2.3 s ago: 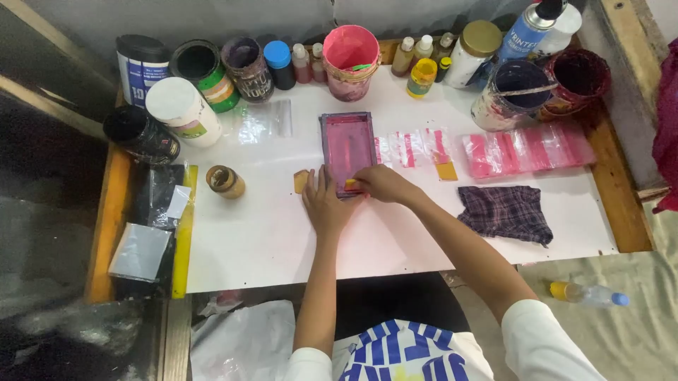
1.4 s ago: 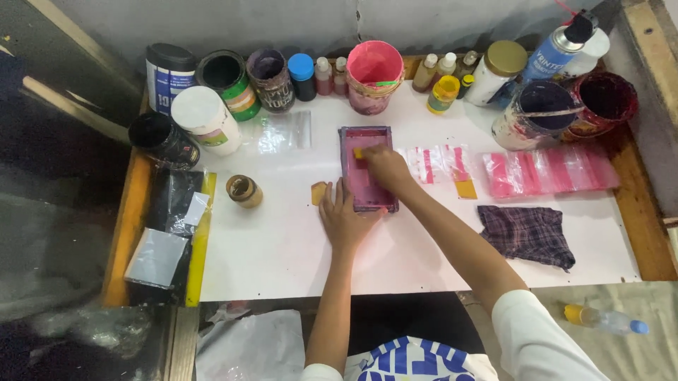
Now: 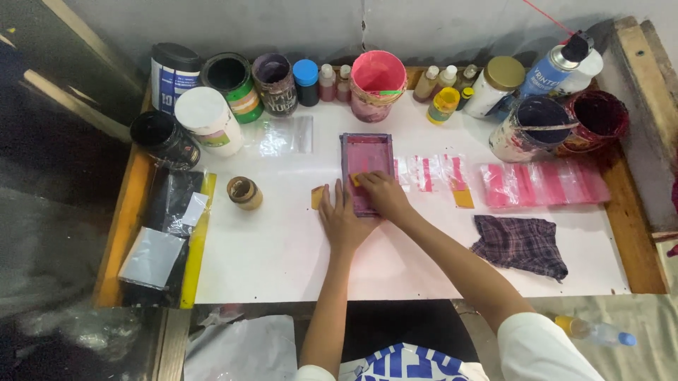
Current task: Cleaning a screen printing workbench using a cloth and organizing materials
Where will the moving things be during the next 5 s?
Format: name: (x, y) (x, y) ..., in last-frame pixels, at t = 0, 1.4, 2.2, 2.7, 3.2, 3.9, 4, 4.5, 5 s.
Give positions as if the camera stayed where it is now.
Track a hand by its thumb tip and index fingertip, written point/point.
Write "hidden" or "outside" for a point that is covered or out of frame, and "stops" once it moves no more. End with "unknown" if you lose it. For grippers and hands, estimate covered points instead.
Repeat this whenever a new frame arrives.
small yellow squeegee: (358, 180) (368, 180) hidden hidden (361, 147) (359, 194) (359, 202) (358, 155) (358, 193)
right hand: (367, 185)/(358, 178) (376, 185)/(370, 181) (372, 151)/(377, 157) (366, 155)/(371, 160) (366, 149)/(368, 149) (367, 199)/(360, 194) (362, 207)/(359, 202) (363, 158)/(352, 154) (360, 199)/(356, 193)

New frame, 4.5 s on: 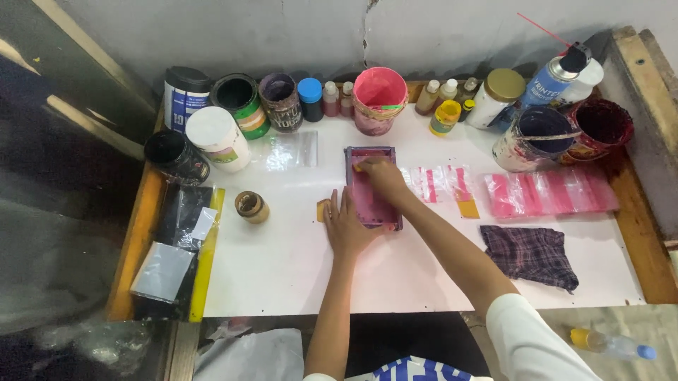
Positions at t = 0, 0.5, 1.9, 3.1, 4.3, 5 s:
small yellow squeegee: (361, 167) (362, 205) (363, 209) (358, 194) (362, 202) (370, 163)
left hand: (390, 229)/(350, 187) (387, 230)/(351, 188) (366, 218)/(349, 191) (379, 228)/(349, 191) (379, 226)/(351, 189) (388, 229)/(349, 189)
right hand: (366, 170)/(356, 167) (364, 211)/(360, 205) (363, 218)/(366, 216) (358, 205)/(364, 208) (370, 208)/(360, 201) (374, 169)/(366, 164)

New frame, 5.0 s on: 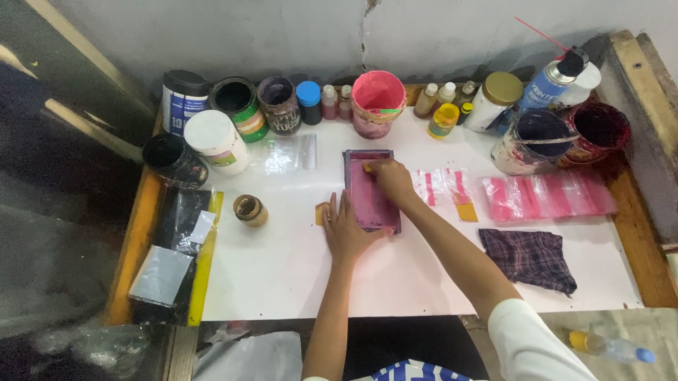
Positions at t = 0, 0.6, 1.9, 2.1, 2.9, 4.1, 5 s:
small yellow squeegee: (370, 166) (370, 211) (357, 161) (359, 172) (367, 166) (368, 160) (372, 213)
left hand: (388, 232)/(349, 192) (388, 232)/(348, 193) (349, 179)/(350, 162) stops
right hand: (374, 171)/(366, 167) (379, 215)/(370, 213) (365, 165)/(352, 160) (366, 177)/(351, 171) (379, 172)/(365, 168) (369, 164)/(362, 161) (384, 214)/(372, 211)

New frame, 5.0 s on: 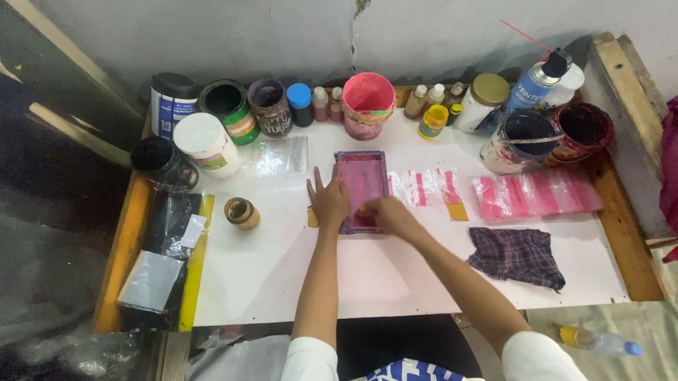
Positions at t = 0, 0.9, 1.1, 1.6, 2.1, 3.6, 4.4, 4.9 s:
small yellow squeegee: (364, 214) (360, 215) (361, 217) (360, 171) (361, 213) (357, 170) (358, 184) (362, 189)
right hand: (376, 214)/(364, 211) (367, 218)/(357, 216) (360, 223)/(352, 220) (368, 175)/(358, 172) (370, 218)/(362, 214) (365, 172)/(349, 168) (368, 186)/(354, 186) (368, 193)/(357, 186)

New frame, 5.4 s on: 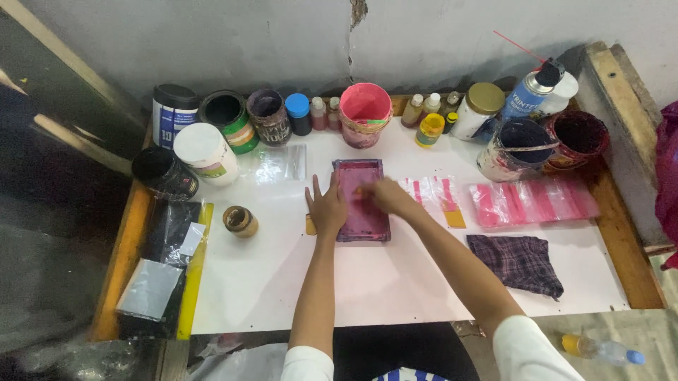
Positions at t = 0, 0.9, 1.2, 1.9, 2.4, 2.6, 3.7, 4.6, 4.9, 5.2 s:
small yellow squeegee: (361, 190) (360, 222) (360, 201) (356, 185) (353, 173) (353, 192) (361, 204) (349, 174) (353, 195) (353, 225)
right hand: (367, 196)/(359, 195) (369, 230)/(360, 222) (357, 207)/(358, 208) (361, 179)/(364, 182) (359, 176)/(347, 172) (361, 197)/(346, 188) (369, 209)/(358, 202) (355, 179)/(342, 173) (357, 200)/(347, 196) (363, 229)/(352, 226)

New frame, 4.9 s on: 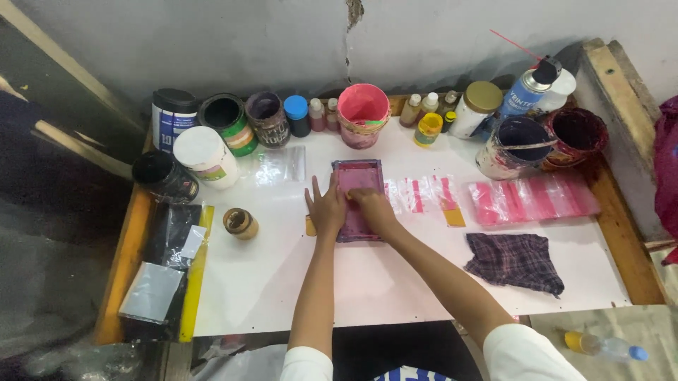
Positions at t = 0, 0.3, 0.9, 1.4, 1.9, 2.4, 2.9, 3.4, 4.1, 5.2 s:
pink screen printing frame: (358, 200) (358, 200) (358, 200) (358, 200) (358, 200) (358, 200) (361, 199) (361, 195) (338, 202) (255, 243)
small yellow squeegee: (353, 195) (354, 224) (359, 183) (361, 225) (363, 233) (370, 231) (370, 231) (365, 234) (346, 245) (280, 285)
left hand: (337, 189)/(337, 175) (338, 189)/(336, 174) (338, 189)/(337, 175) (337, 189)/(336, 174) (338, 190)/(337, 174) (345, 203)/(335, 198) (341, 218)/(337, 211) (339, 218)/(335, 208) (317, 231)/(312, 220) (245, 281)/(233, 275)
right hand: (357, 200)/(347, 196) (364, 228)/(353, 225) (365, 187)/(355, 183) (371, 228)/(360, 226) (366, 235)/(360, 232) (432, 218)/(439, 205) (447, 224)/(460, 209) (448, 226)/(462, 211) (448, 227)/(461, 212) (289, 274)/(290, 252)

